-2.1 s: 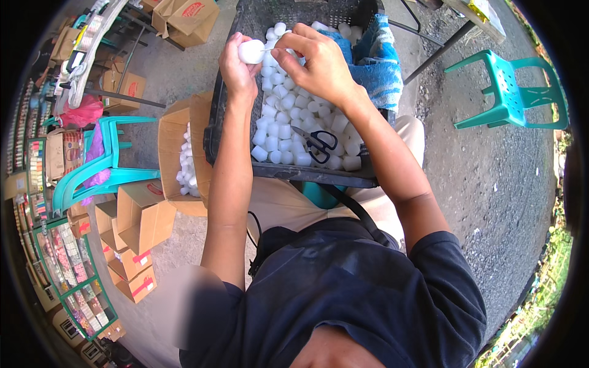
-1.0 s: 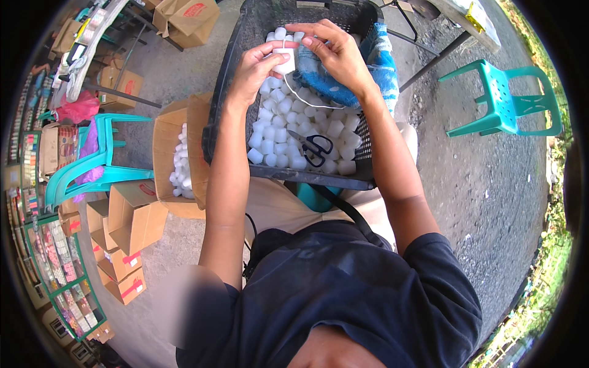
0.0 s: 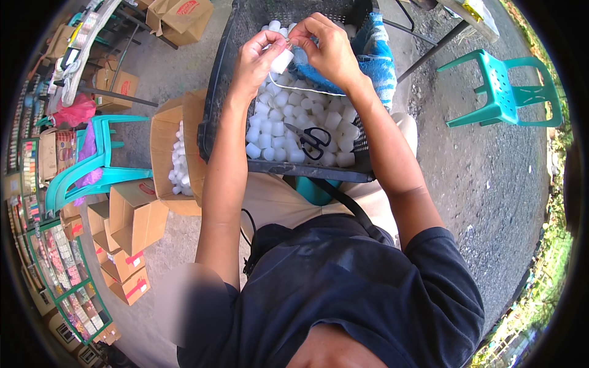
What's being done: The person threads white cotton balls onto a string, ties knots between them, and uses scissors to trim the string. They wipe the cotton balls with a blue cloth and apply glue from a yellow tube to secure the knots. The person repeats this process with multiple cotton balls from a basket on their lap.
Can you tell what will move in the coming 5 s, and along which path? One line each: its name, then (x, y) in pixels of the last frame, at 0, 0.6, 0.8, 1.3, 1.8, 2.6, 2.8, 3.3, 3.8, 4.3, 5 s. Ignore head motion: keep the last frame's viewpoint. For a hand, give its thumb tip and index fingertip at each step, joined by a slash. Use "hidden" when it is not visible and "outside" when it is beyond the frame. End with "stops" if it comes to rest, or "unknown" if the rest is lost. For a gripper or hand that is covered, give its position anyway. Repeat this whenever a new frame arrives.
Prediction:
small white cylinder: (282, 61) (282, 61) (282, 61) (282, 60) (285, 63) (259, 37) (276, 46) (299, 62) (274, 59) (294, 61) (283, 73)
white string: (302, 89) (301, 80) (304, 85) (303, 89) (304, 94) (305, 83) (301, 95) (297, 115) (306, 108) (319, 112) (309, 108)
blue-handled scissors: (307, 138) (307, 138) (307, 138) (307, 138) (307, 138) (307, 138) (307, 138) (316, 135) (294, 48) (412, 22) (364, 24)
left hand: (285, 40)/(287, 43) (284, 40)/(279, 40) (284, 42)/(280, 41) (284, 37)/(282, 37) (273, 34)/(279, 34) (245, 35)/(266, 28) (264, 41)/(290, 37) (300, 60)/(310, 56) (273, 58)/(283, 49) (297, 67)/(300, 56) (291, 80)/(284, 61)
right hand: (295, 39)/(296, 33) (292, 45)/(290, 39) (293, 45)/(293, 39) (290, 40)/(296, 35) (290, 45)/(293, 42) (289, 72)/(288, 78) (309, 125)/(316, 122) (304, 126)/(310, 125) (299, 49)/(301, 37) (357, 16)/(361, 15) (320, 44)/(328, 37)

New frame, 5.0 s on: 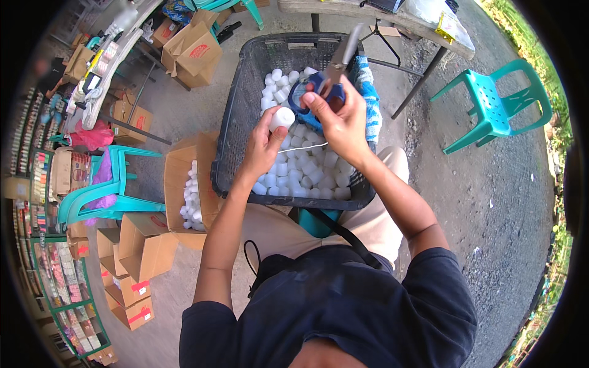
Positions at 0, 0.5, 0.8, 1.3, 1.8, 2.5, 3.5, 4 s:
small white cylinder: (282, 120) (283, 135) (284, 139) (286, 141) (286, 149) (229, 131) (206, 160) hidden
white string: (304, 148) (302, 158) (307, 158) (307, 162) (306, 164) (298, 132) (301, 167) hidden
blue-handled scissors: (329, 78) (311, 109) (324, 102) (325, 108) (312, 111) (277, 162) (300, 169) (300, 169)
blue and white towel: (365, 103) (365, 103) (365, 103) (365, 103) (365, 103) (365, 103) (365, 103) (324, 115)
left hand: (288, 126)/(283, 109) (291, 141)/(283, 119) (293, 148)/(283, 126) (295, 150)/(287, 127) (294, 151)/(285, 131) (225, 136)/(228, 124) (206, 157)/(206, 151) (180, 155)/(173, 152)
right hand: (306, 95)/(313, 88) (300, 118)/(310, 113) (304, 115)/(311, 106) (302, 121)/(310, 114) (300, 129)/(308, 119) (280, 157)/(281, 170) (302, 164)/(303, 160) (304, 87)/(306, 84)

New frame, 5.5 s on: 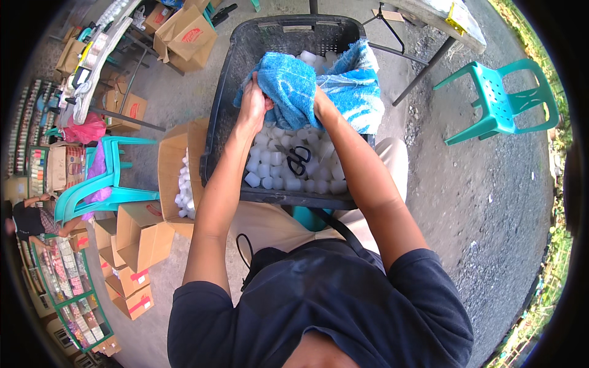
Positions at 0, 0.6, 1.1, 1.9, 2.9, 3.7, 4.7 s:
small white cylinder: hidden (257, 64) (270, 64) (272, 71) (266, 72) (279, 75) (263, 85)
blue and white towel: (308, 89) (304, 85) (315, 77) (312, 84) (306, 89) (328, 94) (328, 94)
left hand: (256, 70)/(270, 81) (242, 65)/(256, 64) (295, 75)/(268, 51) (275, 69)/(270, 54) (277, 81)/(270, 57) (289, 86)/(282, 64) (290, 88)/(282, 80)
right hand: (273, 93)/(269, 78) (281, 91)/(270, 74) (288, 78)/(291, 53) (286, 74)/(290, 64) (280, 77)/(272, 64) (333, 155)/(329, 147) (311, 95)/(311, 89)

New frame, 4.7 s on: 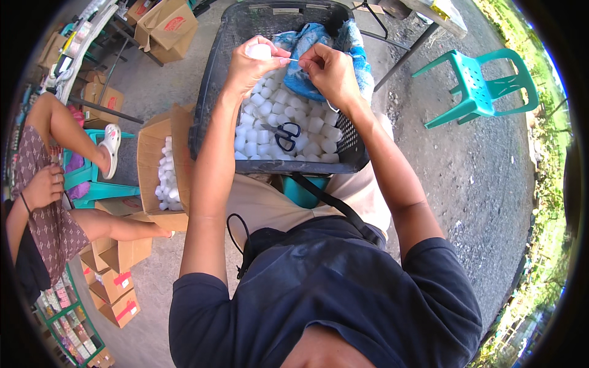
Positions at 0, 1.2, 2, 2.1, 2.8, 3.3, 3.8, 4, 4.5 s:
small white cylinder: (259, 53) (273, 63) (277, 64) (278, 64) (277, 56) (294, 63) (291, 109) (289, 116) (296, 102)
white string: (293, 60) (301, 60) (295, 59) (296, 59) (300, 57) (309, 58) (312, 112) (311, 118) (328, 104)
left hand: (286, 57)/(278, 50) (296, 70)/(283, 58) (290, 73)/(277, 46) (291, 74)/(279, 48) (290, 65)/(279, 42) (293, 61)/(296, 43) (294, 112)/(291, 95) (295, 112)/(289, 100) (299, 99)/(302, 90)
right hand: (306, 64)/(305, 59) (298, 66)/(300, 58) (306, 62)/(307, 59) (307, 60)/(308, 58) (306, 62)/(311, 60) (299, 73)/(309, 65) (316, 77)/(320, 76) (311, 89)/(315, 87) (346, 46)/(348, 45)

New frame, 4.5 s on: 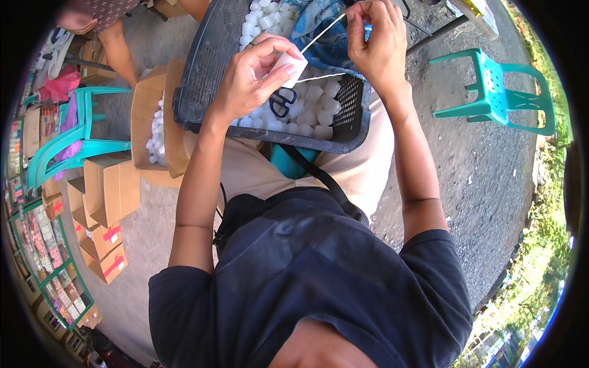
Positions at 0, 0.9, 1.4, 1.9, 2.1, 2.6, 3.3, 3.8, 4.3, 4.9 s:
small white cylinder: (288, 69) (279, 68) (281, 72) (291, 76) (289, 73) (293, 76) (297, 77) (218, 35) (259, 89) (266, 71)
white string: (324, 75) (304, 77) (304, 80) (309, 82) (307, 82) (310, 79) (332, 76) (262, 65) (269, 111) (284, 87)
blue-handled scissors: (280, 100) (280, 100) (280, 100) (280, 100) (280, 100) (280, 100) (280, 100) (280, 100) (290, 81) (318, 32)
left hand: (293, 66)/(297, 56) (298, 57)/(294, 58) (300, 56)/(294, 58) (300, 57)/(296, 55) (302, 58)/(297, 54) (286, 45)/(291, 41) (290, 48)/(303, 49) (215, 35)/(246, 24) (258, 94)/(265, 76) (270, 77)/(267, 59)
right hand: (355, 15)/(358, 13) (306, 60)/(308, 54) (306, 65)/(311, 60) (308, 63)/(311, 61) (307, 62)/(309, 62) (306, 64)/(309, 59) (308, 62)/(313, 59) (282, 71)/(282, 76) (281, 103)/(279, 94) (299, 45)/(306, 6)

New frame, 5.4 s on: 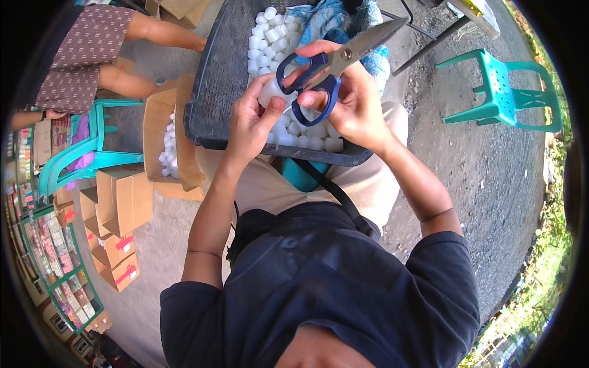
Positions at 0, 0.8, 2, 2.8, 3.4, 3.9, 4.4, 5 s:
small white cylinder: (277, 94) (274, 106) (208, 85) hidden hidden hidden hidden hidden
small white cylinder: hidden hidden hidden hidden hidden (275, 24) (260, 19) outside
white string: (289, 109) (290, 116) (288, 86) hidden hidden hidden hidden hidden
blue-handled scissors: (331, 67) (353, 69) (263, 120) (289, 135) stops
blue and white towel: (341, 29) (341, 29) (341, 29) (338, 40) (330, 26) (339, 23) (304, 34) (303, 29)
left hand: (280, 100)/(279, 82) (277, 107)/(277, 86) (196, 95)/(221, 71) (151, 121)/(148, 119) (292, 81)/(310, 76) (274, 30)/(271, 30) (250, 15)/(263, 18) (238, 5)/(232, 1)
right hand: (310, 90)/(318, 36) (319, 97)/(331, 36) (249, 120)/(253, 126) (309, 38)/(315, 42) outside (317, 6)/(310, 3) (270, 1)/(262, 6) (261, 8)/(258, 3)

